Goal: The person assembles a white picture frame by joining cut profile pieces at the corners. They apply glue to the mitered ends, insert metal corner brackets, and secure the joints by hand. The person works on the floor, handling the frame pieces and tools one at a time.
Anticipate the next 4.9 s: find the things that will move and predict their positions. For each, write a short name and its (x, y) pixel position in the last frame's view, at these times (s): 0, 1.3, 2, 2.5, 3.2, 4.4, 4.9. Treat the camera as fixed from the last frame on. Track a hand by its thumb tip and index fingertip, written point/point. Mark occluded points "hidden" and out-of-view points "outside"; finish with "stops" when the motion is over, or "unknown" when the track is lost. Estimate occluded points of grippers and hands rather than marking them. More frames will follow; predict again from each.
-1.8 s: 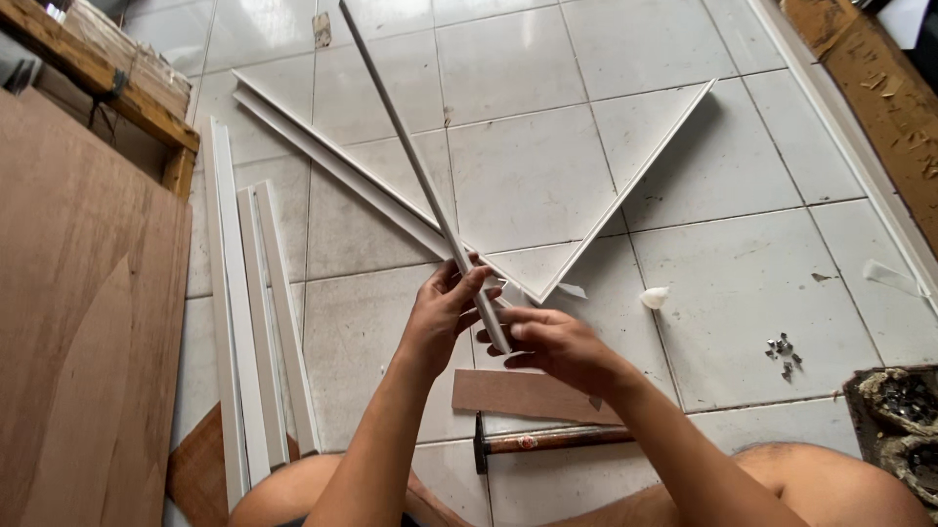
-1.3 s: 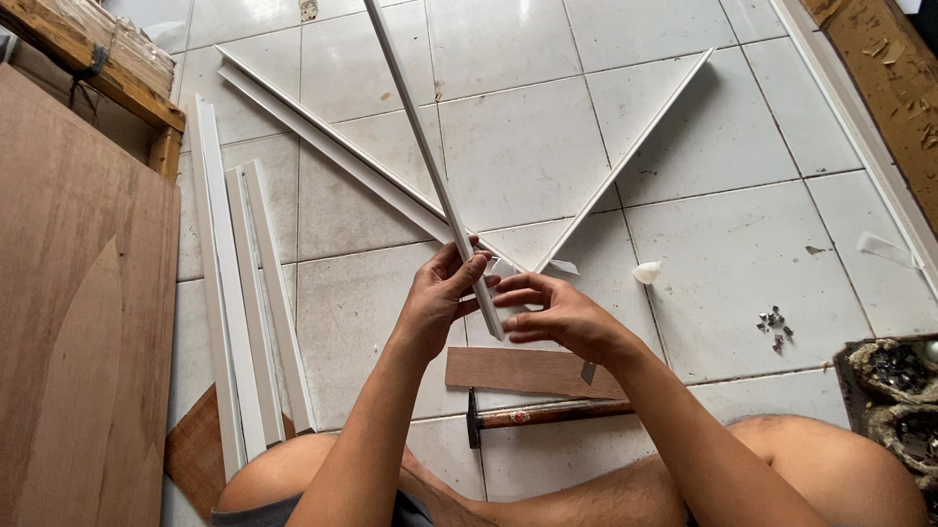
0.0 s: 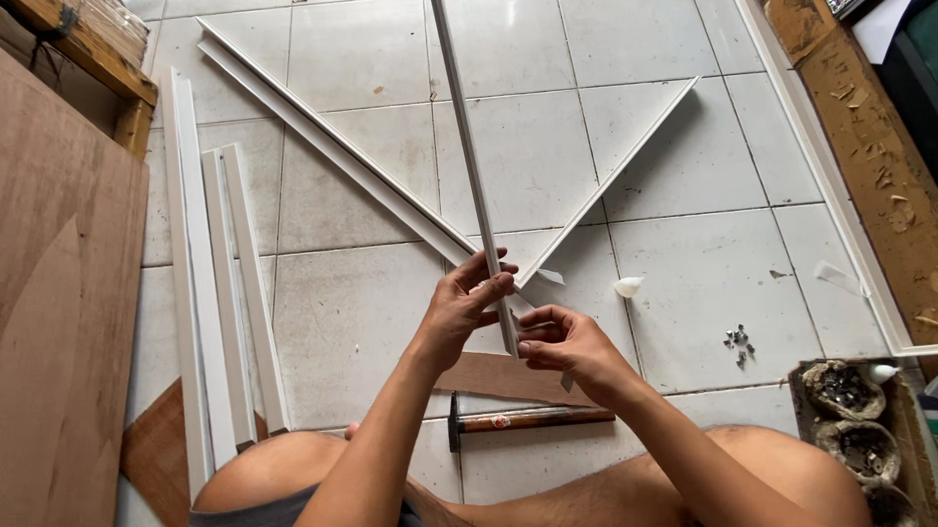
short white frame profile: (472, 168) (491, 189) (612, 162) (624, 206) stops
long white frame profile: (340, 158) (340, 158) (375, 182) (355, 172) (363, 183) (365, 194) (369, 197)
left hand: (513, 274)/(505, 250) (522, 288)/(512, 264) (520, 309)/(524, 281) (507, 327)/(518, 311) (515, 323)/(521, 307) (522, 338)/(518, 305) (519, 337)/(514, 303)
right hand: (519, 349)/(522, 322) (524, 309)/(531, 296) (548, 300)/(553, 289) (545, 304)/(568, 308) (536, 302)/(532, 301) stops

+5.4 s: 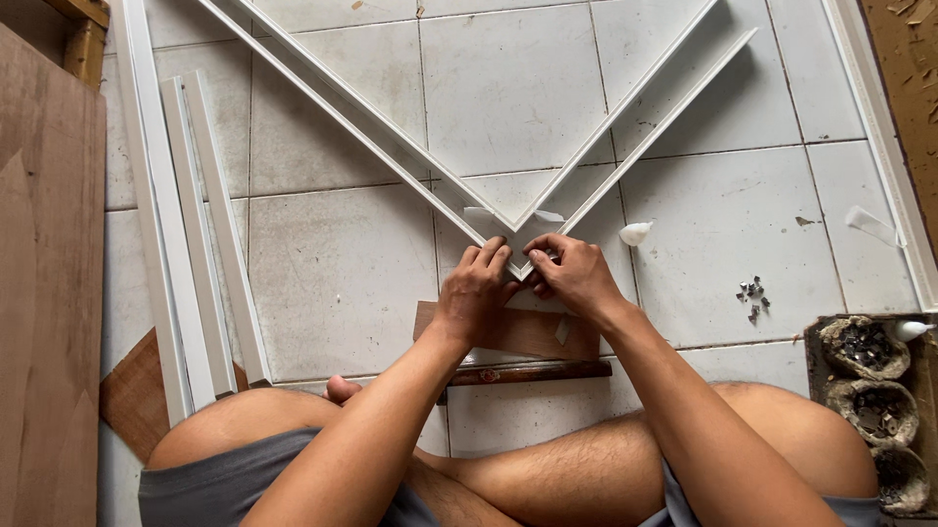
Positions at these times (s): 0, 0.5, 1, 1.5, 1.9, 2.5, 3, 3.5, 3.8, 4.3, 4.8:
right hand: (530, 252)/(523, 250) (528, 253)/(522, 250) (528, 254)/(522, 254) (529, 252)/(522, 250) (530, 252)/(522, 251) (530, 252)/(522, 252) (531, 251)/(522, 250) (531, 253)/(522, 251) (531, 253)/(522, 251) (530, 253)/(523, 245) (659, 247)/(694, 207)

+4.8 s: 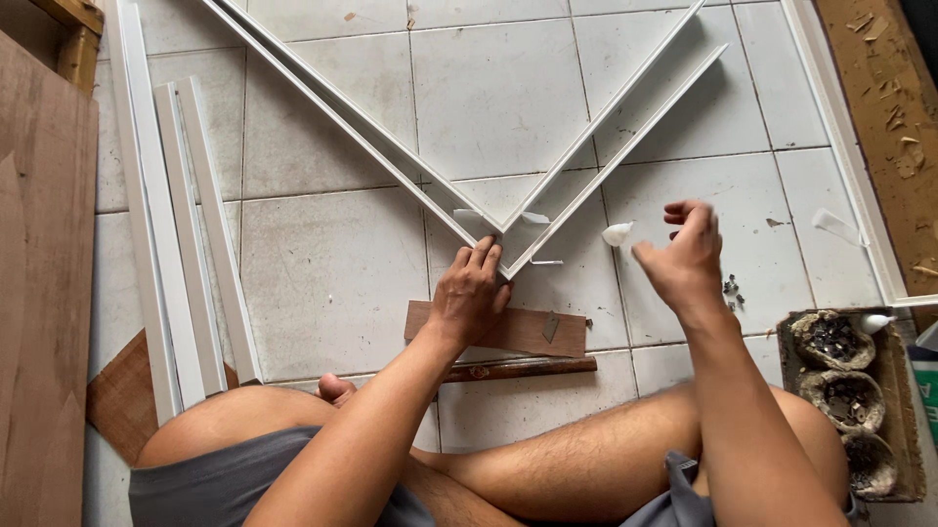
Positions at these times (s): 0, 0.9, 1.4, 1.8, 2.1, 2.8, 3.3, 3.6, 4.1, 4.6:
small white glue bottle: (616, 234) (533, 242) (530, 254) (530, 254) (528, 255) (529, 256) (659, 200) (668, 221) stops
right hand: (640, 246)/(671, 208) (543, 247)/(531, 233) (544, 250)/(526, 243) (540, 249)/(524, 246) (540, 248)/(523, 247) (539, 253)/(523, 249) (640, 218)/(651, 195) (658, 233)/(675, 213) (536, 281)/(526, 242) (524, 267)/(516, 248)

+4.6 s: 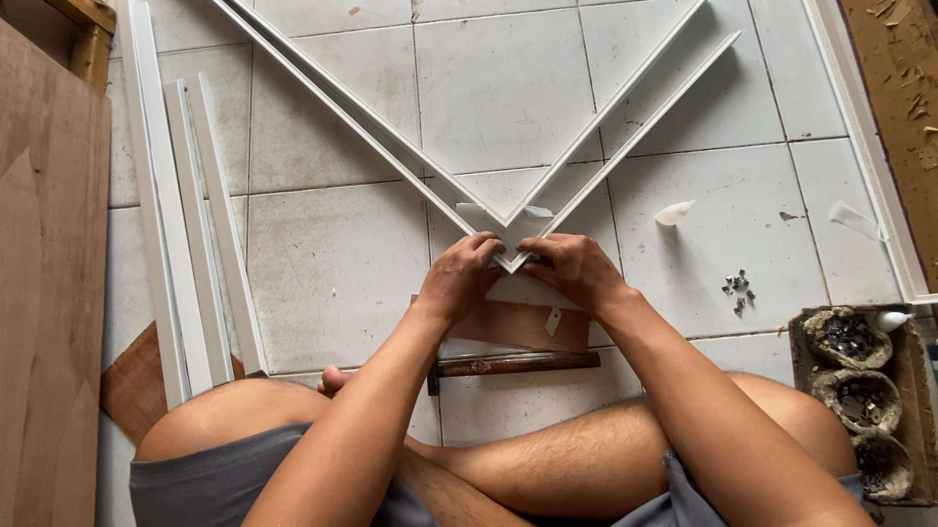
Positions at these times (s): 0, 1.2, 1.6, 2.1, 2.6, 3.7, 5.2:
short white frame profile: (626, 149) (625, 149) (626, 148) (625, 147) (624, 142) (626, 223) (617, 410)
long white frame profile: (344, 123) (355, 132) (354, 132) (346, 126) (336, 121) (317, 149) (350, 63)
left hand: (497, 273)/(503, 253) (502, 269)/(506, 256) (501, 268)/(504, 255) (510, 283)/(506, 254) (509, 272)/(506, 251) (449, 246)/(424, 236) (462, 189)/(452, 156)
right hand: (527, 260)/(519, 242) (524, 266)/(519, 244) (524, 264)/(520, 244) (526, 266)/(520, 236) (543, 257)/(541, 220) (513, 280)/(521, 307) (503, 295)/(498, 269)

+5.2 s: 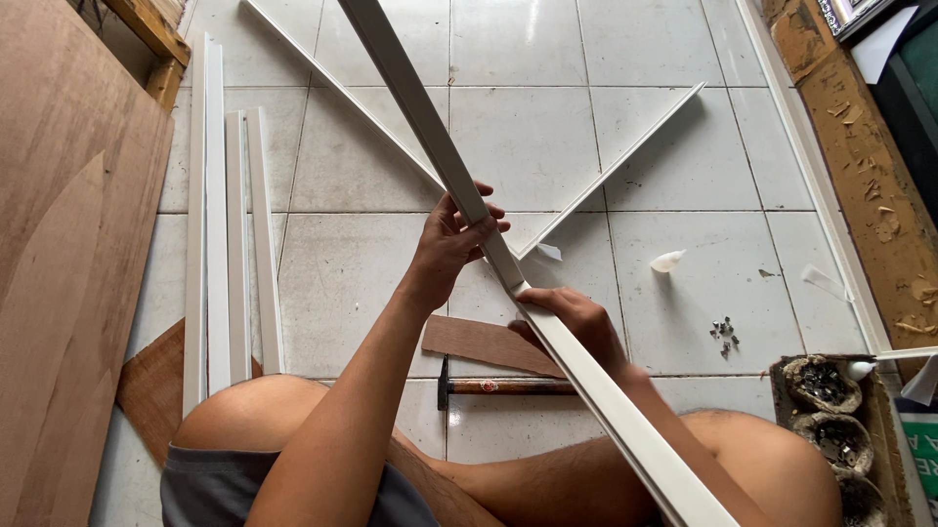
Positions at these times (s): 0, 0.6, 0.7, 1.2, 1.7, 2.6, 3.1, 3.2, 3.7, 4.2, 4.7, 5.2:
short white frame profile: (623, 417) (615, 419) (614, 417) (615, 426) (613, 426) (612, 427) (613, 427) (612, 427) (614, 425) (619, 427) (677, 399) (708, 200)
long white frame profile: (418, 110) (423, 116) (429, 121) (444, 135) (447, 141) (447, 142) (450, 142) (448, 142) (442, 137) (430, 128) (415, 119) (410, 136)
small white glue bottle: (665, 262) (641, 257) (610, 254) (547, 296) (546, 292) (550, 290) (537, 297) (535, 298) (610, 243) (635, 271) stops
left hand: (495, 218)/(489, 191) (495, 228)/(489, 201) (497, 231)/(490, 203) (502, 239)/(496, 209) (502, 239)/(497, 208) (502, 241)/(496, 210) (502, 241)/(498, 212) (502, 241)/(498, 211) (501, 238)/(495, 208) (497, 235)/(489, 206) (492, 229)/(482, 201) (508, 237)/(484, 229)
right hand: (523, 312)/(521, 289) (625, 254)/(627, 250) (596, 256)/(594, 252) (544, 307)/(545, 305) (537, 303)/(545, 301) (542, 299)/(553, 301) (527, 306)/(540, 308) (527, 307)/(540, 309) (603, 253)/(611, 245) (638, 285)/(667, 258) (534, 330)/(535, 307) (599, 259)/(575, 278)

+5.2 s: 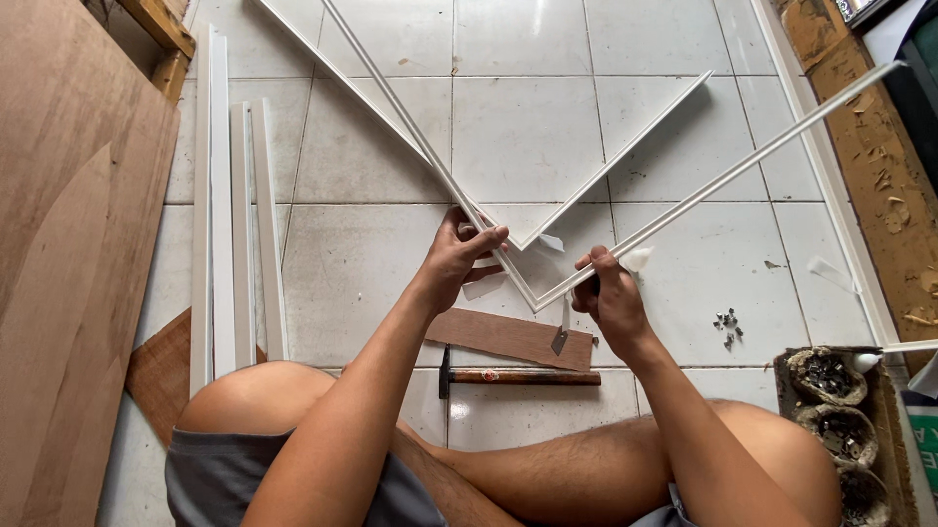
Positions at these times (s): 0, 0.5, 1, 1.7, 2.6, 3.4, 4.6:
short white frame profile: (711, 187) (641, 204) (643, 204) (644, 209) (622, 231) (609, 247) (609, 247)
long white frame profile: (410, 124) (382, 136) (386, 152) (390, 154) (404, 208) (419, 219) (426, 227)
left hand: (508, 225)/(485, 218) (511, 213)/(483, 211) (497, 210)/(476, 216) (501, 212)/(479, 220) (488, 272)/(449, 263) (499, 287)/(458, 238) (500, 291)/(458, 239)
right hand: (600, 247)/(575, 267) (604, 229)/(573, 255) (612, 225)/(568, 250) (534, 302)/(543, 339) (568, 321)/(580, 337) (553, 308)/(564, 323) (549, 314)/(567, 328)

